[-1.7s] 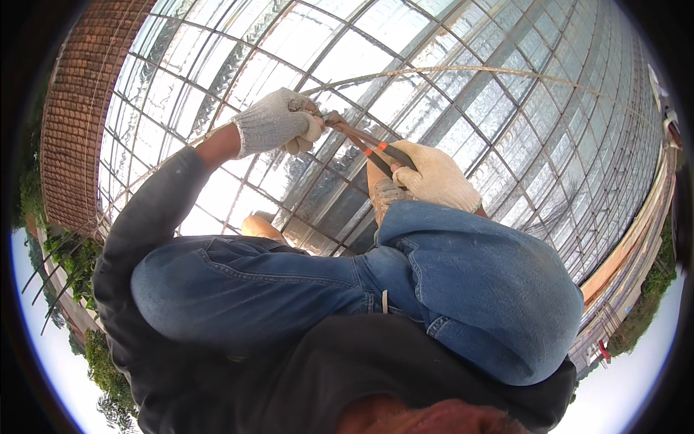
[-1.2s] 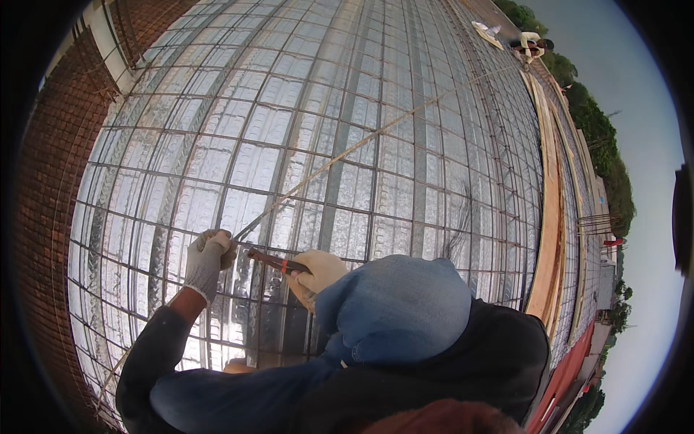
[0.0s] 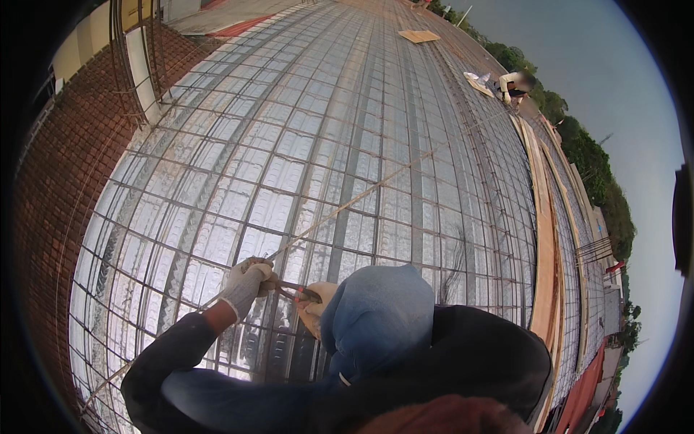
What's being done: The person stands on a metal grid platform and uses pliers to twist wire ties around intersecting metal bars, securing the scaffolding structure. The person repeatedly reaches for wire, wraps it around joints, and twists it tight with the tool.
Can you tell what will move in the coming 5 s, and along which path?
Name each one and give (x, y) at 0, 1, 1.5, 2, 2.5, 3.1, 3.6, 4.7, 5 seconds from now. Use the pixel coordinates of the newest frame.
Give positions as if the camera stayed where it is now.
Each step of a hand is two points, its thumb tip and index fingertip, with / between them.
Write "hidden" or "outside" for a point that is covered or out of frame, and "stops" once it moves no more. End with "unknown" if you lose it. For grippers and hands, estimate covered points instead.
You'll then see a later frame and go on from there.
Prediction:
thin wire tie: (273, 256) (279, 253) (274, 258) (280, 255) (278, 256) (274, 281) (274, 285) (247, 275) (244, 277)
left hand: (266, 268)/(269, 266) (270, 266)/(276, 263) (267, 265)/(269, 260) (274, 267)/(272, 258) (274, 264)/(274, 260) (275, 284)/(274, 281) (272, 285)/(269, 280) (241, 279)/(241, 282) (235, 277)/(233, 279)

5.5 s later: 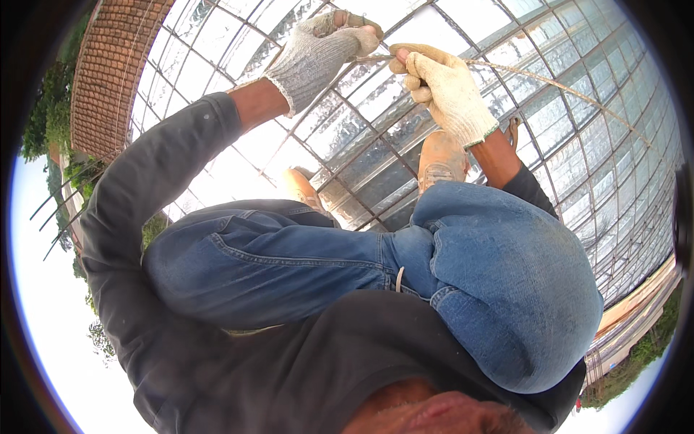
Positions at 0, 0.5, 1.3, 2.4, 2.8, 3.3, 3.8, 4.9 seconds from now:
thin wire tie: (384, 50) (394, 54) (404, 59) (403, 66) (402, 68) (396, 63) (401, 57) hidden
left hand: (370, 40)/(371, 40) (309, 132)/(318, 97) (382, 87)/(367, 70) (387, 63)/(386, 61) (395, 72)/(386, 60) (396, 73)/(390, 59) (392, 59)/(379, 43) (209, 158)/(219, 117)
right hand: (413, 55)/(399, 51) (435, 20)/(431, 9) (414, 48)/(411, 47) (411, 74)/(410, 67) (405, 101)/(402, 90) (397, 55)/(398, 51) (408, 60)/(407, 51) (424, 62)/(442, 45)

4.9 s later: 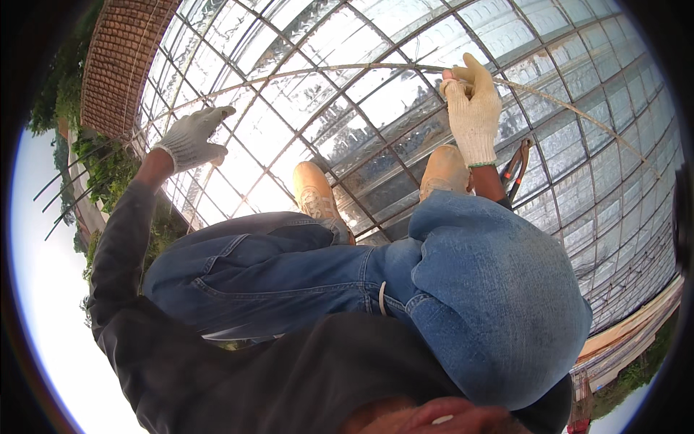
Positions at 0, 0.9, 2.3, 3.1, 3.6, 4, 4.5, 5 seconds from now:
pliers with orange and black handles: (516, 170) (547, 191) (440, 62) (436, 52) (474, 72) (475, 72) (451, 62) (429, 53)
left hand: (217, 151)/(230, 110) (283, 38)/(270, 35) (290, 37)/(264, 32) (286, 37)/(262, 34) (282, 41)/(268, 36) (285, 39)/(270, 34) (285, 36)/(272, 38) (286, 38)/(268, 33)
right hand: (443, 76)/(464, 59) (536, 207)/(547, 198) (485, 65)/(474, 53) (473, 49)/(479, 29) (509, 84)/(508, 70) (504, 85)/(510, 74) (506, 74)/(479, 42) (477, 40)/(471, 33)

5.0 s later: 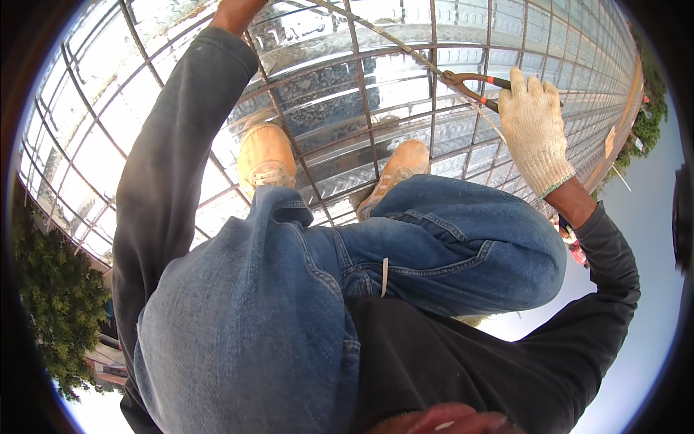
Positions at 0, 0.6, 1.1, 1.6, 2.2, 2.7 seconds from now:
pliers with orange and black handles: (479, 88) (479, 99) (484, 106) (486, 91) (486, 105) (466, 118)
right hand: (514, 107)/(513, 98) (506, 122)/(510, 124) (511, 149)/(510, 127) (514, 114)/(522, 103) (498, 114)/(505, 137) (469, 143)/(470, 156)

